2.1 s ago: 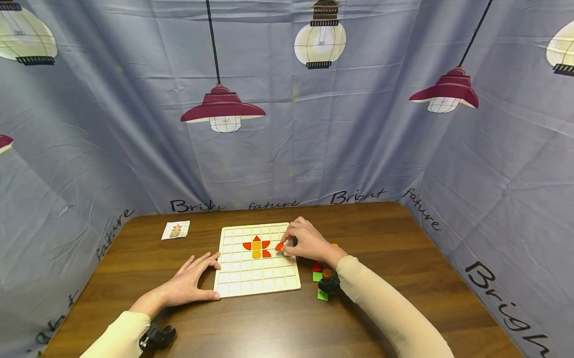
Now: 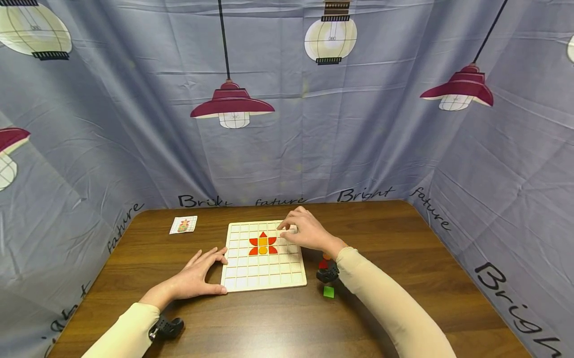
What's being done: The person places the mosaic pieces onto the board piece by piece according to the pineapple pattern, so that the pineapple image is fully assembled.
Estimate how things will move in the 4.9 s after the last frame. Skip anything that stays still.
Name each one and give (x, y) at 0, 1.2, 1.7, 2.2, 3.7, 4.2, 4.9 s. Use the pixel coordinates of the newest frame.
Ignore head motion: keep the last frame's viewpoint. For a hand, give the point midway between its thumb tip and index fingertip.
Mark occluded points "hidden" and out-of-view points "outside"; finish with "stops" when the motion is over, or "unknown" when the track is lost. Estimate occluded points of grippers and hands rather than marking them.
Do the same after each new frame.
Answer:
green square mosaic piece: (339, 255) (339, 255) (339, 255) (339, 255) (339, 258) (334, 247) (276, 252)
right hand: (285, 234) (341, 230) (350, 246) (348, 258) (348, 260) (343, 250) (286, 254)

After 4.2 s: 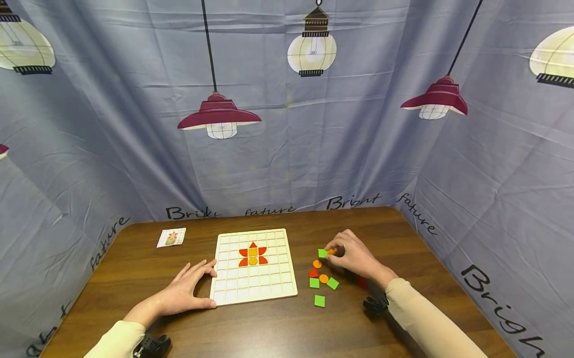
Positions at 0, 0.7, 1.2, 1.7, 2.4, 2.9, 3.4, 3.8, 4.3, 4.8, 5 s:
green square mosaic piece: (323, 254) (265, 260) (254, 270) stops
right hand: (332, 256) (275, 262) (264, 270) (263, 270) (263, 270) (268, 265) (297, 248) (320, 242) (333, 248) (335, 255) (336, 255)

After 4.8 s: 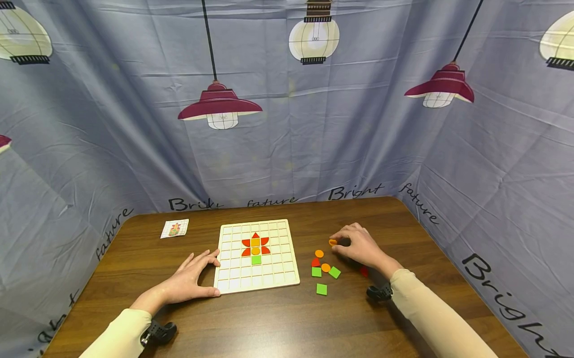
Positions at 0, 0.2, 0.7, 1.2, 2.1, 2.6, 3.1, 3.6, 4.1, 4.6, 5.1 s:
orange round mosaic piece: (333, 242) (333, 243) (332, 242) (333, 243) (327, 240) (303, 242) (280, 251) (268, 259) stops
right hand: (337, 245) (338, 245) (339, 244) (338, 245) (333, 242) (309, 245) (286, 254) (274, 260) (271, 260) (273, 260) (291, 240)

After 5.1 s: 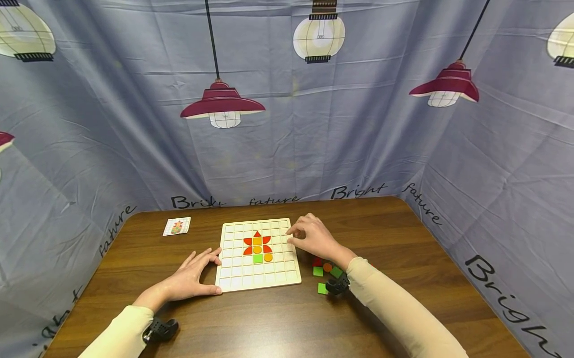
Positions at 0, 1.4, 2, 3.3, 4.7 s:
orange round mosaic piece: hidden (321, 253) (320, 252) (321, 253) (292, 245)
right hand: (293, 240) (326, 251) (325, 254) (326, 254) (298, 247)

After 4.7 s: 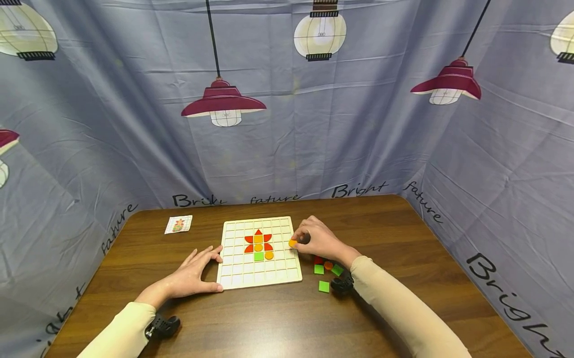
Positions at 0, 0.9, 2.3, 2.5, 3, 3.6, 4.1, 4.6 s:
orange round mosaic piece: (292, 244) (251, 255) stops
orange round mosaic piece: (328, 266) (328, 266) (328, 266) (328, 266) (328, 266) (328, 265) (330, 255) (331, 253)
right hand: (299, 245) (256, 257) (260, 250) (275, 240) (312, 236) (334, 265) (334, 259) (337, 254)

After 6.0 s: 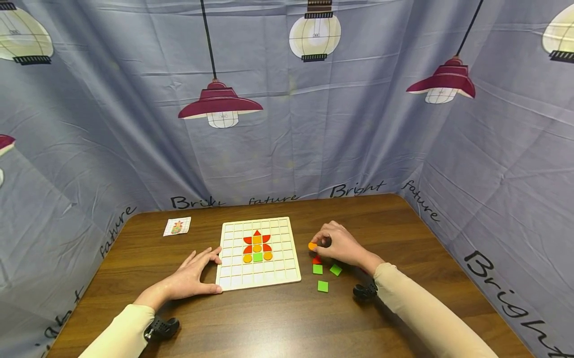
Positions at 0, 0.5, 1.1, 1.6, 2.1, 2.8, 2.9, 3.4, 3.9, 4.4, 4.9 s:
orange round mosaic piece: (312, 246) (275, 256) (258, 267) stops
right hand: (318, 249) (282, 258) (264, 269) (263, 268) (290, 240) (331, 262) (335, 266) (340, 270) (340, 266) stops

